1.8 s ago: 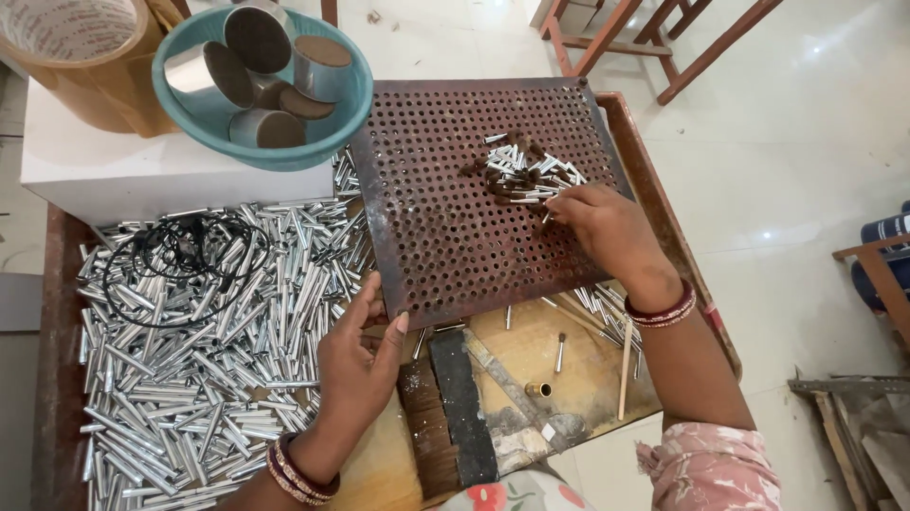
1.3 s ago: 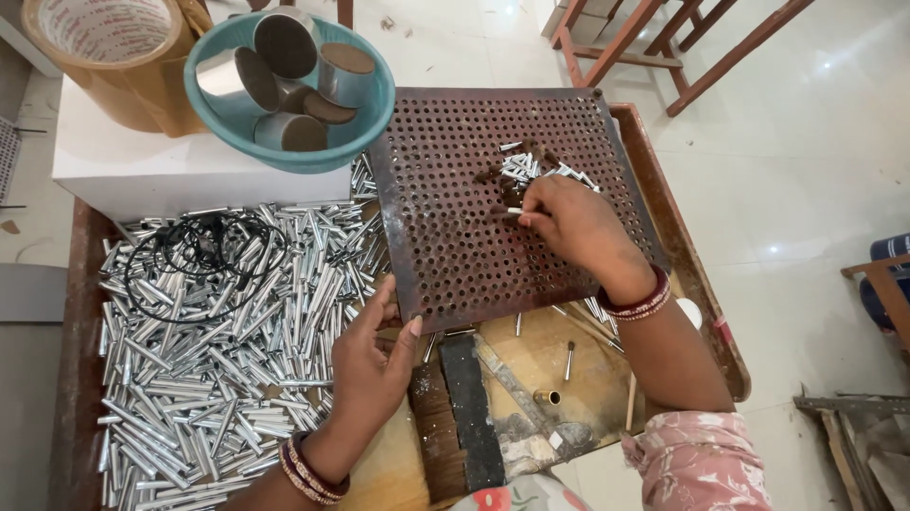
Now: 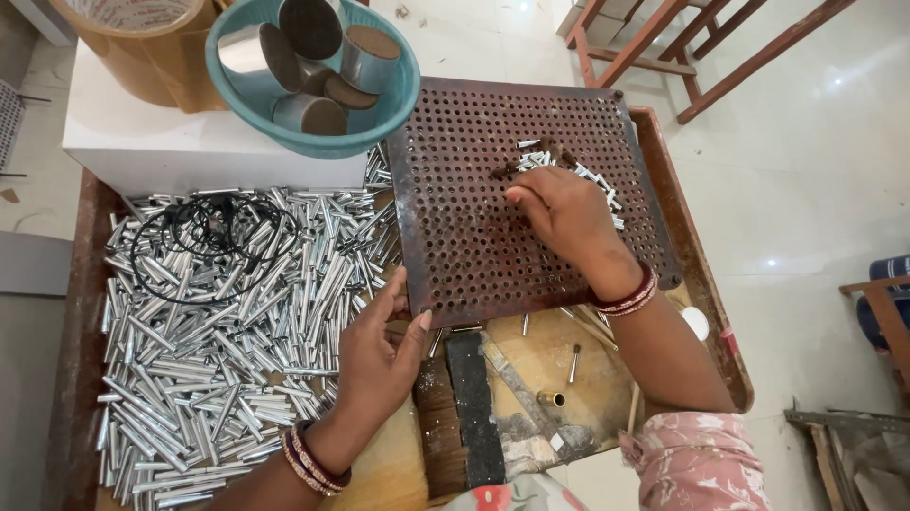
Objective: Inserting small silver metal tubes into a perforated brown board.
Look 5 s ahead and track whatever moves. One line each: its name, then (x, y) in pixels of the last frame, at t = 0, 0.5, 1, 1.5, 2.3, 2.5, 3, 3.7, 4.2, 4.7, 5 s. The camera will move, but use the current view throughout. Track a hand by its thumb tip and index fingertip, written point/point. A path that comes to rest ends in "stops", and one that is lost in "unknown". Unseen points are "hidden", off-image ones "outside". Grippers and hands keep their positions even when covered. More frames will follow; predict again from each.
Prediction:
small silver tube with brown bristles: hidden (538, 196) (508, 208) hidden hidden hidden hidden hidden hidden hidden hidden
small silver tube with brown bristles: hidden hidden hidden (542, 201) (526, 213) (515, 217) hidden hidden hidden hidden hidden
small silver tube with brown bristles: hidden hidden hidden hidden hidden hidden (533, 191) (533, 219) hidden hidden hidden
right hand: (509, 195)/(526, 194) (552, 205)/(556, 201) (518, 200)/(529, 195) (545, 197)/(550, 192) (536, 212)/(540, 203) (526, 210)/(532, 204) (536, 202)/(556, 198) (548, 215)/(554, 208) (508, 220)/(534, 214) (529, 214)/(554, 214) (605, 230)/(615, 214)

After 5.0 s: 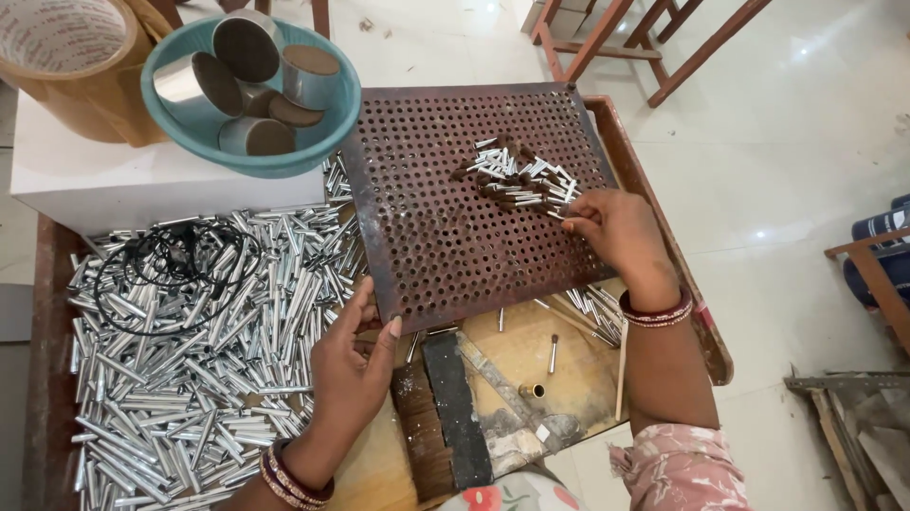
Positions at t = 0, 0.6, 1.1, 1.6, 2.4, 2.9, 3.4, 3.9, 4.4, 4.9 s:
small silver tube with brown bristles: (555, 216) (495, 212) (467, 231) hidden hidden hidden hidden hidden hidden hidden
small silver tube with brown bristles: hidden hidden hidden (487, 218) (454, 234) hidden hidden hidden hidden hidden
small silver tube with brown bristles: hidden hidden (571, 215) (571, 215) (571, 215) (550, 216) (533, 216) (486, 207) hidden hidden
right hand: (567, 223)/(576, 206) (510, 210)/(517, 201) (474, 224)/(487, 217) (497, 216)/(501, 207) (460, 227)/(477, 219) (510, 209)/(523, 203) (542, 224)/(551, 215) (500, 203)/(504, 196) (470, 206)/(503, 202) (543, 214)/(548, 207)

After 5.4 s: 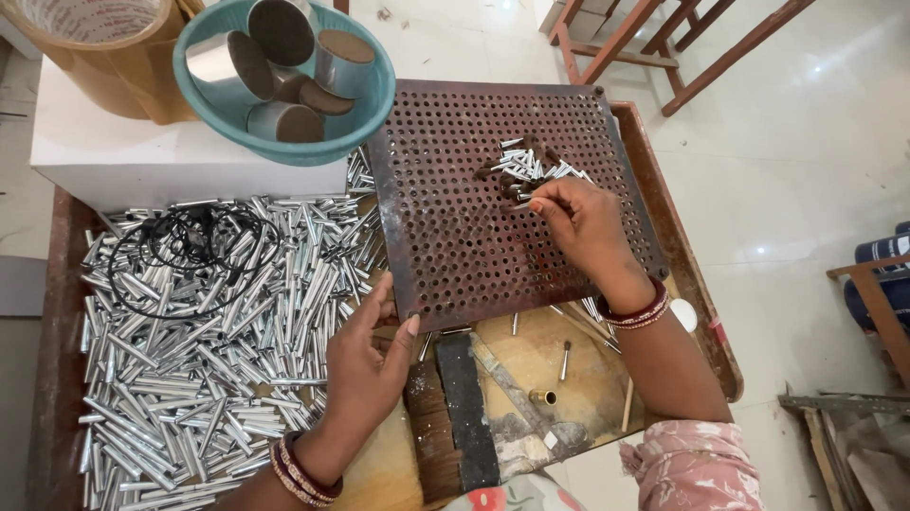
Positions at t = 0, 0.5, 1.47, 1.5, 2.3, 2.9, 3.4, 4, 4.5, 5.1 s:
small silver tube with brown bristles: hidden hidden hidden hidden hidden hidden (537, 199) (522, 224) (507, 236) (519, 221)
right hand: (533, 200)/(538, 195) (504, 200)/(535, 198) (542, 196)/(547, 191) (540, 196)/(546, 191) (547, 211)/(552, 208) (503, 205)/(531, 204) (546, 203)/(549, 198) (535, 221)/(541, 214) (500, 217)/(531, 216) (534, 217)/(537, 210)

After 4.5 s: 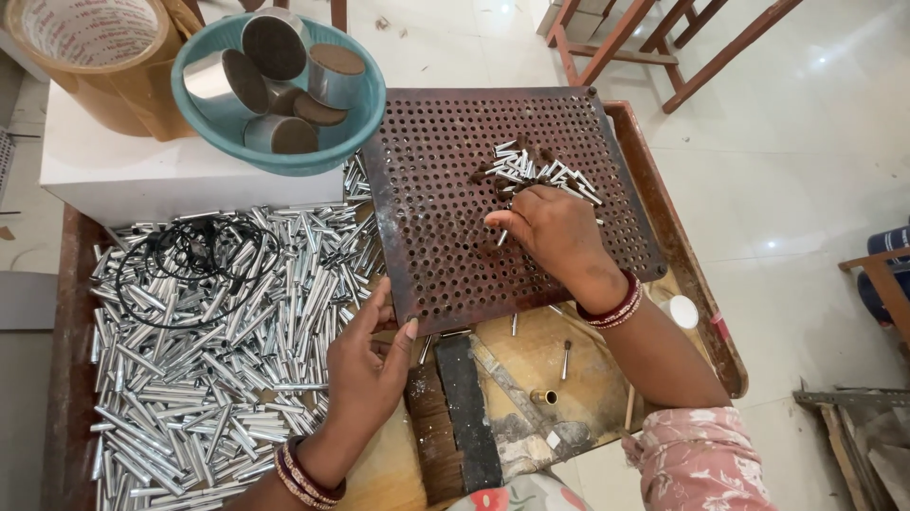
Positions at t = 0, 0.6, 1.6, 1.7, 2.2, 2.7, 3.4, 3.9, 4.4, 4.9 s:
small silver tube with brown bristles: (502, 237) (514, 222) (499, 236) (494, 239) (478, 244) hidden hidden hidden hidden hidden
small silver tube with brown bristles: hidden hidden hidden hidden hidden (522, 187) (504, 231) hidden hidden hidden
right hand: (494, 218)/(525, 217) (528, 217)/(532, 211) (512, 236)/(514, 221) (505, 241)/(505, 225) (485, 236)/(502, 232) (522, 195)/(526, 187) (518, 233)/(514, 223) (474, 230)/(505, 234) (529, 196)/(535, 195) (543, 210)/(546, 204)

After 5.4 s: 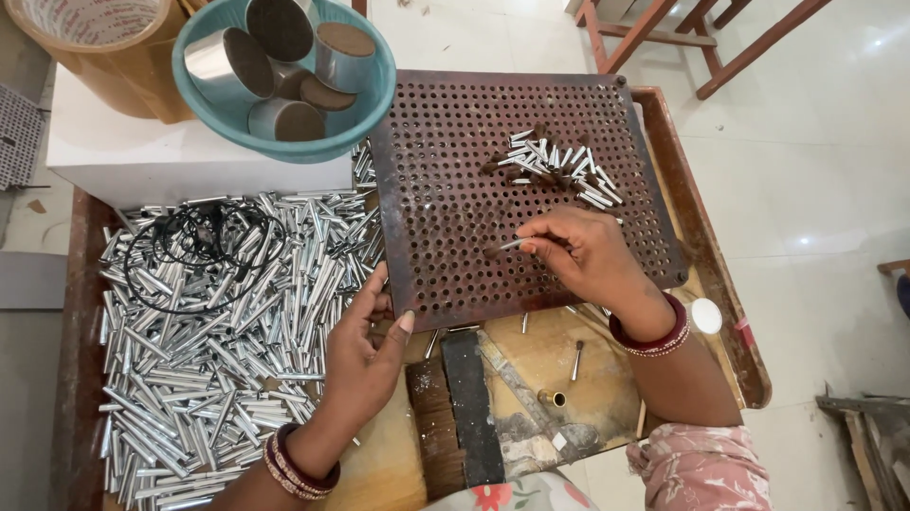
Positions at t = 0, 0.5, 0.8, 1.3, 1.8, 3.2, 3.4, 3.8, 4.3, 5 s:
small silver tube with brown bristles: (616, 220) (616, 220) (606, 219) (592, 218) (517, 250) hidden hidden hidden hidden hidden
right hand: (526, 244)/(524, 233) (493, 243)/(520, 233) (517, 221)/(535, 211) (608, 228)/(610, 223) (532, 249)/(529, 237) (544, 245)/(535, 230) (538, 267)/(532, 253) (510, 268)/(520, 258) (589, 209)/(581, 200) (546, 268)/(545, 253)

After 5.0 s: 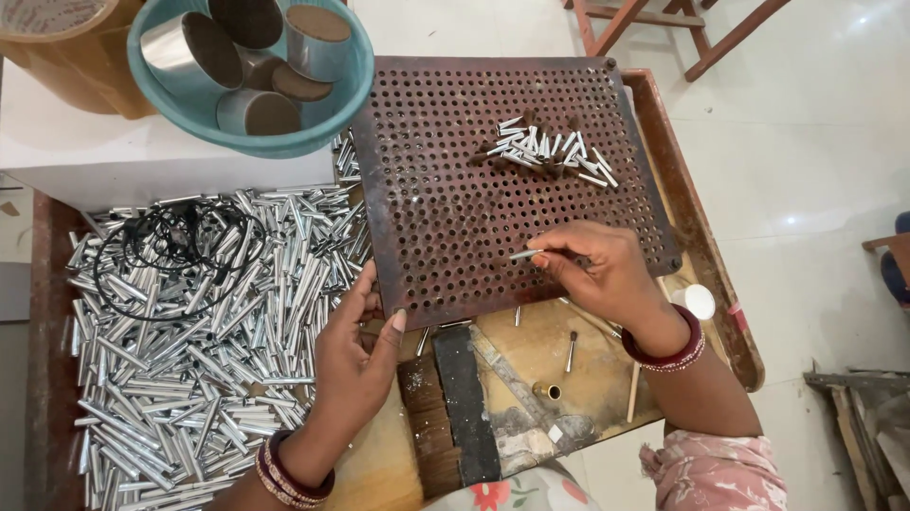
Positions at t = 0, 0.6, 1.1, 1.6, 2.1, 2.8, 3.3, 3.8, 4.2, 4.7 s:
small silver tube with brown bristles: (593, 179) (593, 179) (587, 180) (589, 199) (562, 197) hidden hidden hidden hidden hidden
small silver tube with brown bristles: hidden hidden hidden hidden hidden hidden hidden (516, 190) (545, 191) (523, 197)
right hand: (539, 258)/(537, 242) (502, 260)/(522, 250) (598, 183)/(598, 181) (592, 208)/(600, 205) (582, 190)/(587, 186) (509, 180)/(544, 179) (513, 182)/(483, 155) (527, 196)/(499, 163) (547, 201)/(525, 171) (535, 196)/(533, 190)

